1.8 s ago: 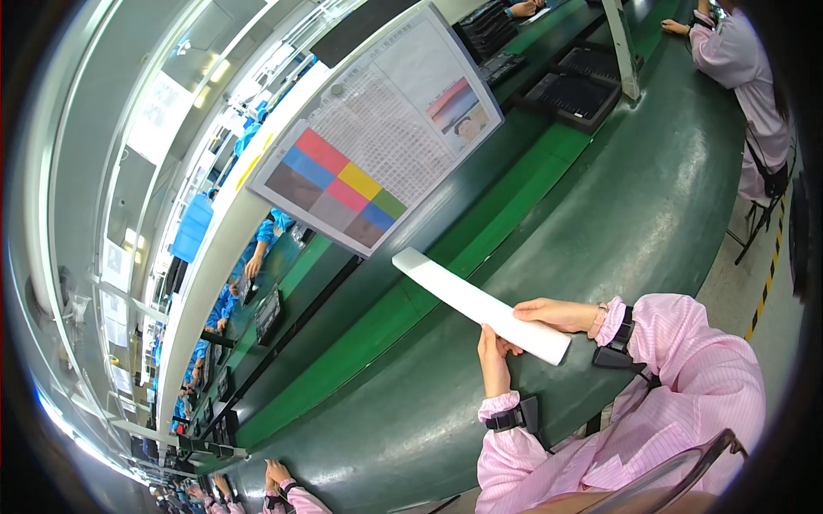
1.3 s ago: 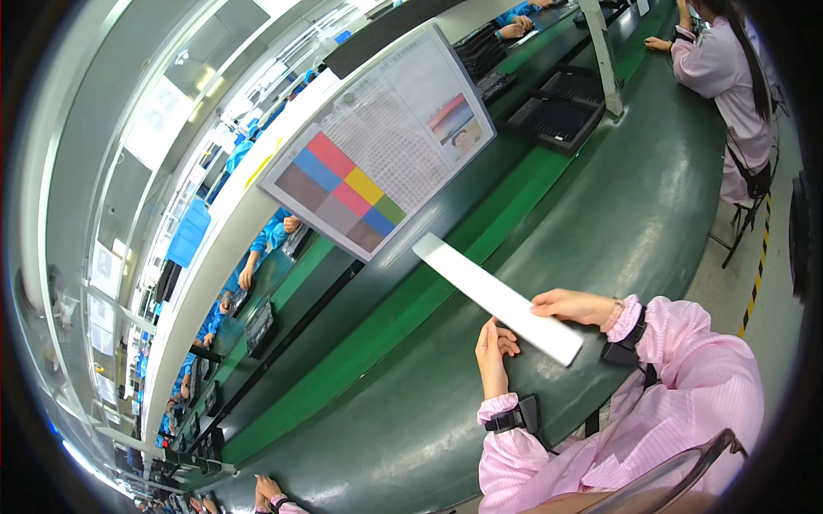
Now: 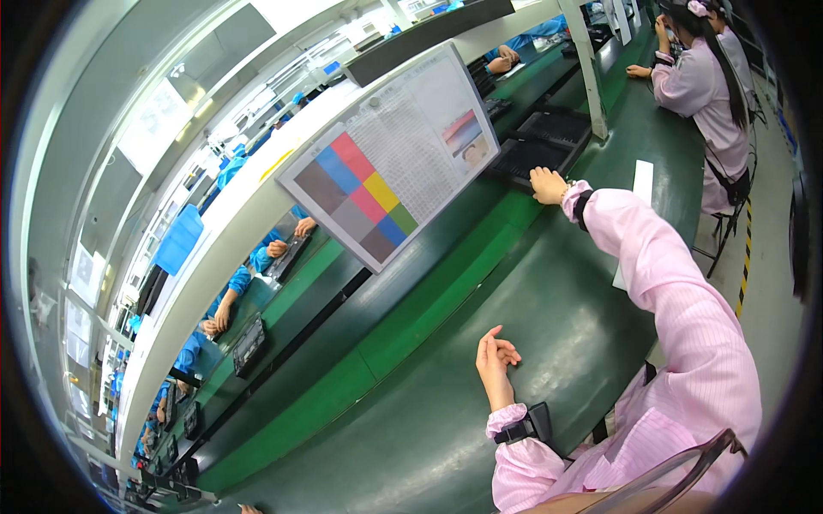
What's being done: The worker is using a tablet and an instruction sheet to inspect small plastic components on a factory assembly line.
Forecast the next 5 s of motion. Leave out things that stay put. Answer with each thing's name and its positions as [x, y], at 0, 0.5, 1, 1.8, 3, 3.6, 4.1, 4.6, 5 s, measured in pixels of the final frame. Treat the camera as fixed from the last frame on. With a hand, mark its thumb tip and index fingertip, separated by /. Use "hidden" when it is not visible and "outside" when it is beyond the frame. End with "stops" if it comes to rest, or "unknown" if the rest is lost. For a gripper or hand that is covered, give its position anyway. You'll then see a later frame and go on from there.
long white foam strip: [639, 206] [639, 206] [639, 206] [639, 206] [641, 226] [616, 219] [549, 300] [548, 303] [593, 236]
black two-slot tray: [543, 145] [534, 150] [522, 199] [523, 335] [524, 340] [525, 337] [538, 326] stops
black tablet: [529, 158] [518, 165] [506, 230] [497, 367] stops
black tablet: [557, 127] [549, 133] [533, 175] [564, 287] stops
left hand: [490, 337]/[502, 328] [489, 335]/[500, 325] [476, 343]/[479, 335] [460, 422]/[432, 413] [453, 406]/[438, 388] [490, 442]/[450, 430] [513, 436]/[479, 422] [529, 438]/[518, 424] [600, 386]/[591, 370]
right hand: [535, 195]/[534, 178] [536, 193]/[529, 177] [548, 281]/[540, 272] [545, 349]/[528, 336] [640, 252]/[632, 222] [637, 264]/[627, 229] [560, 357]/[542, 331] [561, 363]/[540, 338] [606, 294]/[586, 268]

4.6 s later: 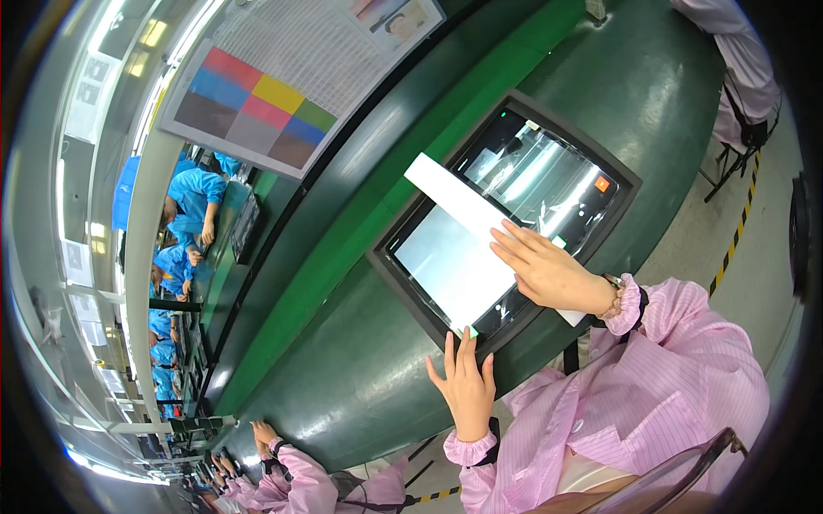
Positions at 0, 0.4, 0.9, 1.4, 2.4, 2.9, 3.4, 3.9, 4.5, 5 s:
long white foam strip: [491, 229] [556, 152] [581, 143] [578, 143] [598, 118] [598, 110] stops
black two-slot tray: [504, 231] [504, 231] [504, 231] [504, 231] [504, 231] [502, 227] [500, 227] [494, 232] [526, 241] [526, 241]
left hand: [487, 356]/[475, 339] [565, 316]/[557, 295] [582, 284]/[571, 260] [560, 292]/[543, 268] [431, 306]/[405, 291] [471, 360]/[431, 342] [487, 363]/[435, 347] [489, 357]/[439, 341] [420, 361]/[399, 330] [438, 343]/[440, 319]
right hand: [524, 278]/[500, 246] [586, 206]/[562, 170] [606, 188]/[581, 157] [604, 187]/[580, 157] [615, 151]/[597, 112] [541, 163]/[511, 150] [520, 212]/[495, 190] [501, 240]/[493, 207] [457, 245]/[480, 250] [511, 224]/[488, 199]

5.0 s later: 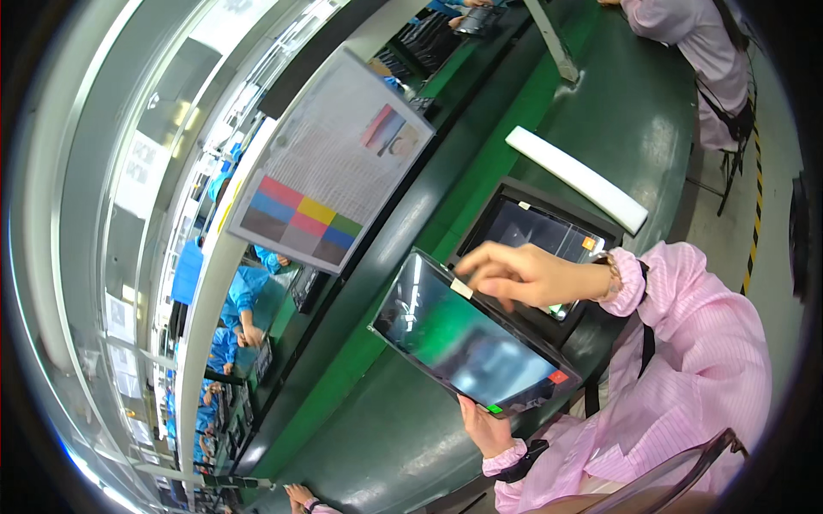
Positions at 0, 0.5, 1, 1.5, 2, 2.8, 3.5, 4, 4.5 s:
black tablet: [465, 338] [477, 340] [462, 338] [422, 296] [377, 250] [374, 252] [447, 306] [436, 314] [433, 313]
left hand: [459, 400]/[460, 379] [470, 406]/[470, 385] [459, 402]/[459, 381] [428, 379]/[431, 350] [410, 323]/[355, 316] [413, 326]/[361, 316] [413, 348]/[389, 340] [508, 395]/[443, 393] [500, 399]/[438, 396]
right hand: [486, 292]/[471, 277] [476, 263]/[454, 250] [466, 268]/[460, 293] [443, 216]/[436, 243] [386, 170]/[375, 189] [384, 177]/[373, 192] [479, 239]/[465, 248] [494, 242]/[476, 250] [484, 249]/[466, 260]

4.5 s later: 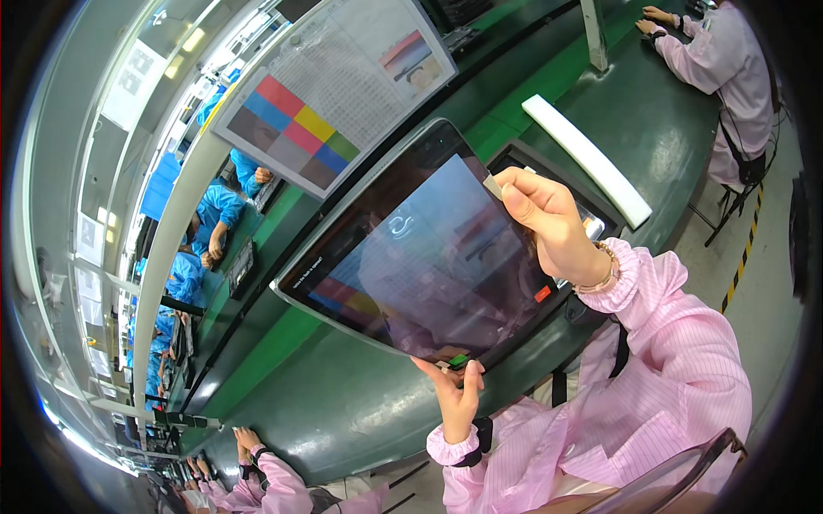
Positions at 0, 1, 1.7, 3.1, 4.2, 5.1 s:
black tablet: [424, 257] [416, 251] [414, 248] [435, 240] [464, 296] [499, 342]
black tablet: [579, 218] [579, 218] [579, 218] [579, 218] [532, 224] [528, 219]
left hand: [474, 366]/[407, 353] [461, 366]/[399, 355] [460, 366]/[401, 354] [455, 369]/[401, 355] [415, 339]/[426, 331] [487, 319]/[488, 296]
right hand: [505, 190]/[481, 200] [496, 190]/[471, 202] [495, 184]/[470, 196] [501, 180]/[473, 189] [559, 199]/[567, 191] [543, 174]/[548, 185]

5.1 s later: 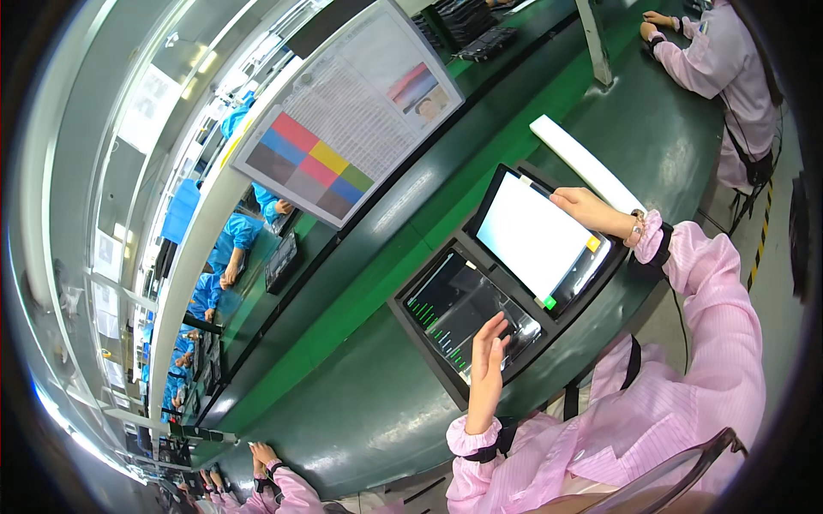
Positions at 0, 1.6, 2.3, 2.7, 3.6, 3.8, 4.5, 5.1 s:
black tablet: [538, 240] [475, 325] [400, 226] [374, 198] [398, 230] [423, 276] [436, 264] [426, 278]
left hand: [498, 339]/[499, 318] [436, 374]/[442, 358] [402, 324]/[401, 304] [396, 289]/[405, 286] [386, 302]/[375, 287] [377, 316]/[352, 303] [461, 376]/[389, 360] [461, 384]/[395, 365]
right hand: [551, 196]/[557, 206] [495, 248]/[477, 252] [439, 148]/[419, 166] [401, 125]/[389, 145] [437, 154]/[420, 169] [476, 192]/[457, 205] [522, 207]/[490, 213] [512, 213]/[475, 221]

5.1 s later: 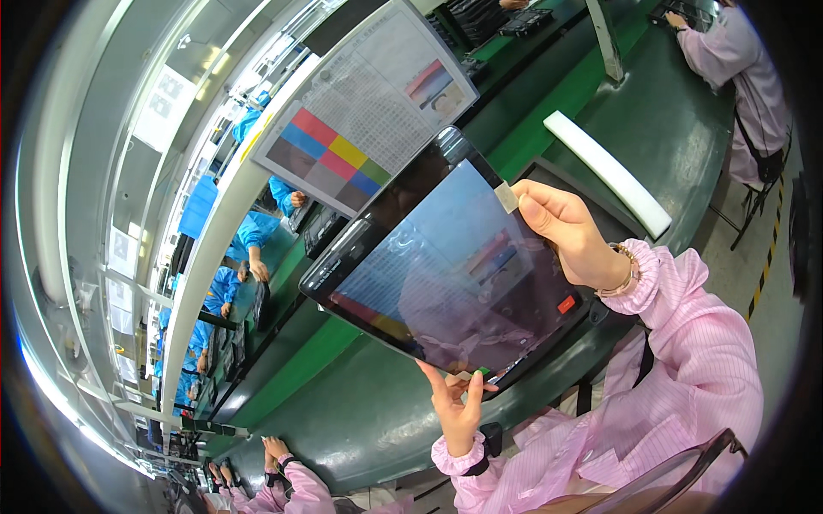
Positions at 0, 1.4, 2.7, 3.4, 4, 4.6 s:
black two-slot tray: [566, 283] [566, 283] [566, 283] [522, 269] [464, 312] [328, 370]
black tablet: [511, 342] [511, 342] [511, 342] [511, 342] [416, 336] [302, 384]
black tablet: [444, 267] [445, 266] [522, 291] [563, 235] [508, 280] [354, 360]
left hand: [477, 376]/[411, 357] [475, 382]/[404, 362] [485, 348]/[481, 325] [518, 259]/[524, 248] [458, 453]/[489, 439] outside
right hand: [526, 202]/[491, 210] [523, 204]/[487, 210] [557, 144]/[523, 141] [622, 224]/[613, 208] [574, 254]/[568, 239] [398, 374]/[400, 357]

